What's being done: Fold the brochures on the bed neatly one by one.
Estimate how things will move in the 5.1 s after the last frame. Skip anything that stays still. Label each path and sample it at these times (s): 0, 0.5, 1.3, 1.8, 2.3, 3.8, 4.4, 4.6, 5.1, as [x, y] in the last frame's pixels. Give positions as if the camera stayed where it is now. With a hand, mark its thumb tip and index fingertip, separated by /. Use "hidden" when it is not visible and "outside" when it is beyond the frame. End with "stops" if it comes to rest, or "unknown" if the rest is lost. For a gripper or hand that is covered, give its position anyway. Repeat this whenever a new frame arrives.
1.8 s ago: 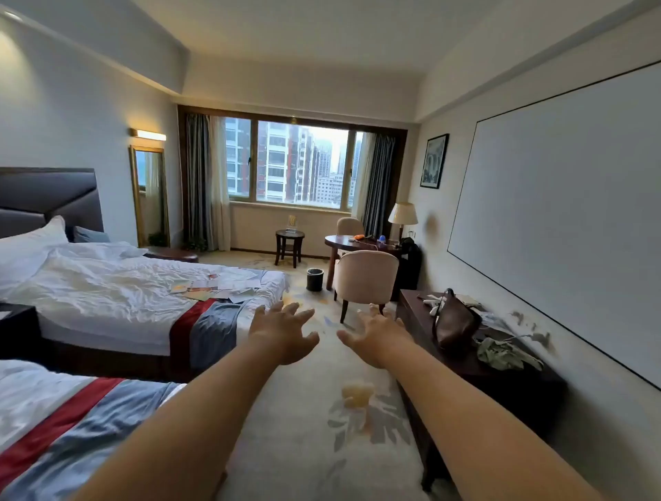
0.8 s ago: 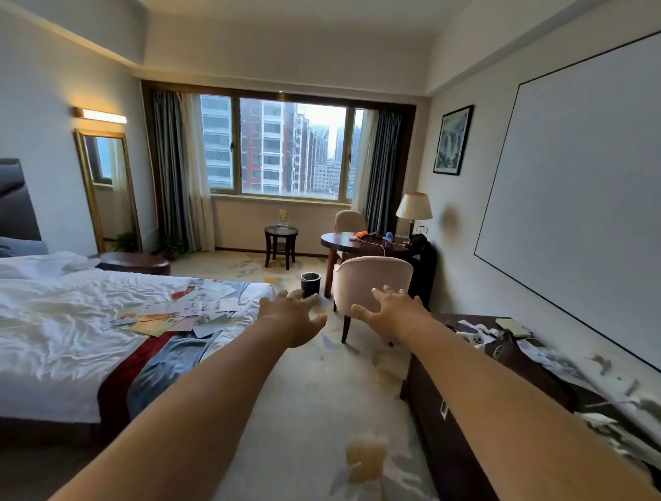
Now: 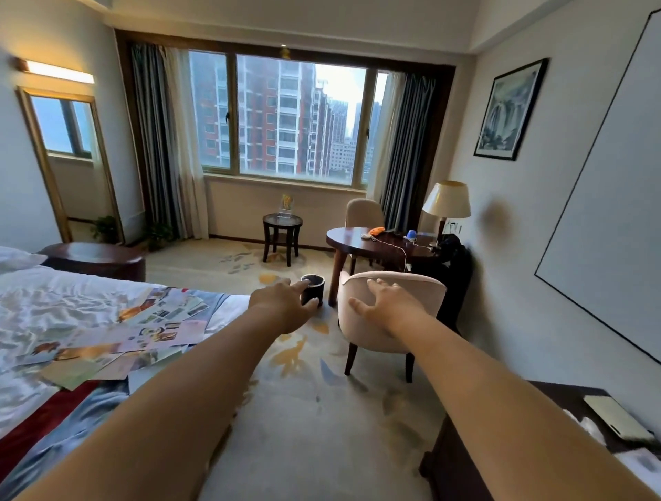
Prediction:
lilac food brochure with crab cover: [119, 339] [119, 339] [119, 339] [119, 339] [119, 339] [157, 331] [161, 340] stops
left hand: [319, 299]/[308, 278] [282, 237]/[275, 225] [160, 242]/[143, 238] [119, 274]/[102, 276] [133, 319]/[121, 323] [131, 370]/[123, 358] [133, 377]/[109, 397] [133, 372]/[109, 391] [136, 376]/[106, 392]
right hand: [349, 297]/[370, 278] [294, 232]/[305, 224] [171, 233]/[164, 226] [124, 273]/[117, 270] [145, 320]/[135, 321] [160, 346]/[146, 345] [164, 356]/[153, 352] [164, 357]/[152, 354] [145, 364]/[133, 362]

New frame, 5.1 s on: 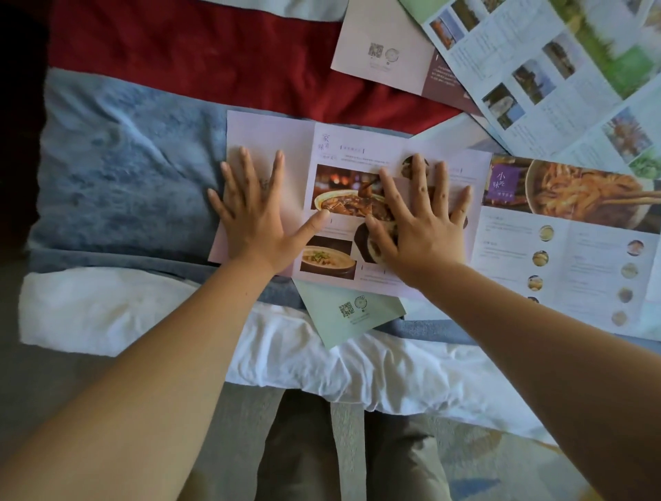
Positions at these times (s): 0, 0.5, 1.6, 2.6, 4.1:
lilac food brochure with crab cover: [470, 225] [477, 224] [496, 232] [484, 232] [369, 217]
left hand: [326, 210]/[277, 152] [310, 230]/[267, 177] [397, 253]/[377, 182] [450, 244]/[431, 190] [296, 250]/[244, 186]
right hand: [371, 215]/[389, 168] [321, 238]/[333, 188] [471, 249]/[478, 205] [510, 268]/[525, 223] [369, 253]/[380, 208]

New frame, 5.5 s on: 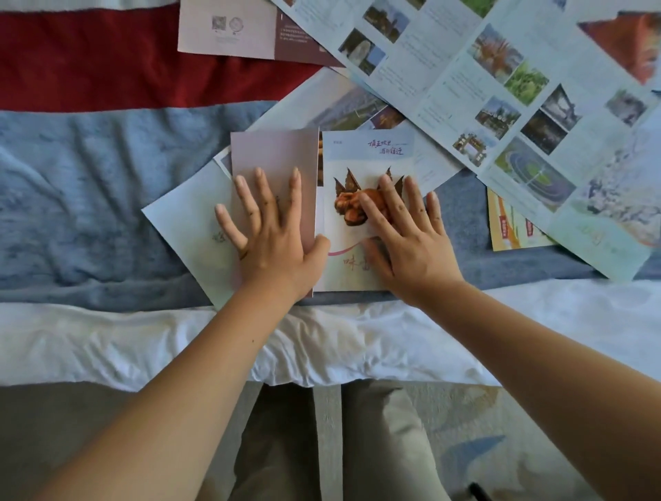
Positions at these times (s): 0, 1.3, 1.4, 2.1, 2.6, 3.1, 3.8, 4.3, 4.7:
lilac food brochure with crab cover: [322, 212] [254, 196] [233, 193] [165, 208] [125, 207] [69, 214] [49, 222] stops
green and tan brochure with blossom cover: [460, 67] [460, 67] [460, 67] [460, 67] [460, 67] [460, 67] [460, 67] [453, 65] [372, 152]
left hand: [318, 235]/[291, 170] [251, 212]/[220, 163] [218, 210]/[194, 154] [174, 240]/[157, 200] [130, 233]/[117, 196] [76, 238]/[53, 203] [208, 157]/[183, 111] [340, 82]/[319, 33] [292, 128]/[265, 79]
right hand: [369, 236]/[371, 191] [263, 214]/[269, 171] [241, 218]/[247, 171] [189, 244]/[184, 198] [144, 234]/[138, 194] [90, 235]/[76, 199] [280, 150]/[274, 115] [385, 99]/[396, 52] [348, 205]/[330, 165]

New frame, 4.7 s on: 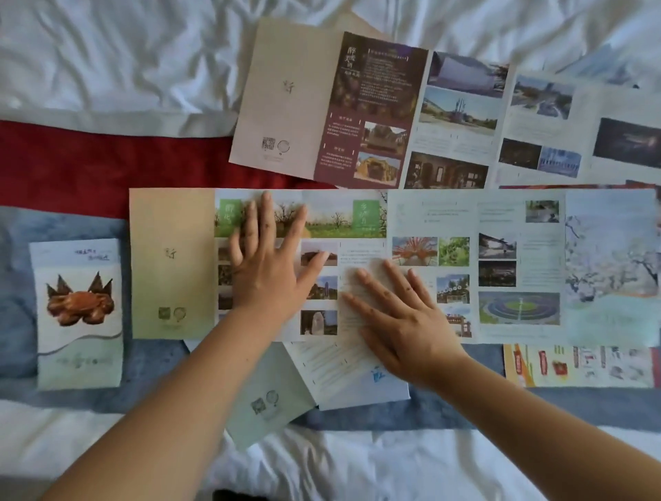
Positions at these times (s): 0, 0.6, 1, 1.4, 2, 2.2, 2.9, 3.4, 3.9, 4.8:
green and tan brochure with blossom cover: [390, 264] [356, 287] [357, 280] [361, 278] [361, 279] [360, 278] [359, 277] [357, 271] [359, 277] [417, 278]
left hand: [319, 251]/[298, 205] [205, 336]/[184, 294] [169, 333]/[136, 294] [177, 328]/[145, 287] [193, 322]/[123, 275] [189, 319]/[124, 271] [182, 326]/[124, 285] [176, 323]/[132, 287] [173, 325]/[140, 290] [326, 324]/[287, 275]
right hand: [366, 328]/[351, 288] [298, 361]/[299, 327] [281, 335]/[286, 286] [281, 328]/[289, 281] [267, 326]/[287, 276] [267, 326]/[285, 275] [208, 337]/[205, 292] [203, 326]/[186, 286] [324, 308]/[339, 259] [420, 325]/[426, 279]

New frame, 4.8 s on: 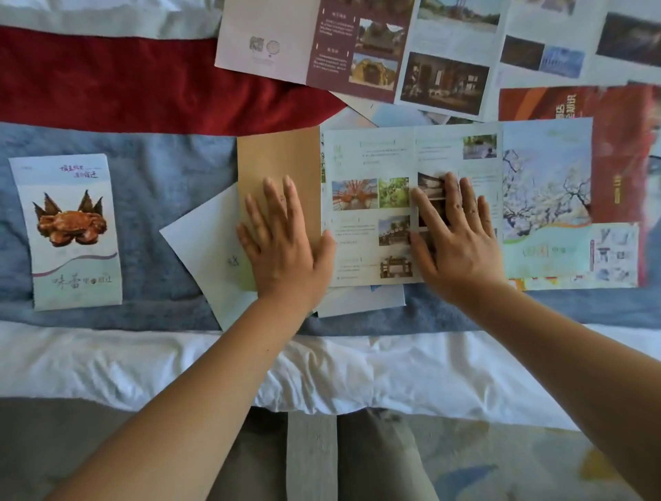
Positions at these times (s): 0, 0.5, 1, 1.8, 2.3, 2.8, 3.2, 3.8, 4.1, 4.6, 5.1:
green and tan brochure with blossom cover: [413, 205] [399, 207] [305, 213] [283, 221] [303, 221] [357, 215] [371, 215] [375, 212] [366, 210] [357, 196] [298, 201]
left hand: [324, 233]/[283, 183] [306, 234]/[271, 191] [193, 242]/[161, 204] [224, 253]/[168, 205] [225, 246]/[181, 194] [315, 250]/[282, 186] [358, 246]/[327, 189] [388, 236]/[349, 187] [364, 236]/[327, 181] [349, 192]/[308, 149] [292, 187]/[273, 140]
right hand: [416, 233]/[423, 187] [394, 231]/[398, 188] [303, 241]/[300, 198] [297, 228]/[293, 186] [369, 245]/[378, 197] [395, 255]/[412, 203] [396, 252]/[414, 203] [401, 235]/[430, 193] [384, 229]/[408, 187] [371, 204]/[396, 161] [306, 212]/[313, 168]

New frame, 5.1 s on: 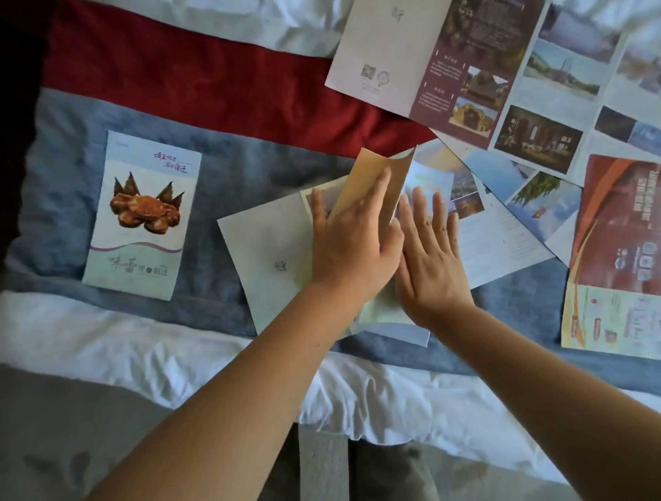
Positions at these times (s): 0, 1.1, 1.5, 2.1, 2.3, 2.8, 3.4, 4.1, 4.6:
green and tan brochure with blossom cover: [393, 229] [246, 201] [172, 208] [132, 212] [135, 212] [154, 207] [158, 205] [150, 212] [150, 212]
pale green brochure with river landscape photo: [305, 248] [305, 248] [305, 248] [305, 248] [305, 248] [305, 248] [305, 248] [399, 241] [393, 254]
left hand: [394, 217]/[382, 168] [243, 232]/[230, 191] [166, 235]/[153, 198] [142, 250]/[127, 212] [155, 256]/[138, 207] [179, 255]/[152, 192] [178, 257]/[160, 191] [377, 282]/[362, 232] [355, 280]/[349, 230]
right hand: [399, 242]/[407, 200] [274, 246]/[283, 202] [208, 267]/[215, 220] [163, 265]/[165, 219] [165, 237]/[159, 187] [173, 231]/[174, 189] [174, 229]/[171, 195] [420, 259]/[430, 216] [396, 303]/[424, 260]

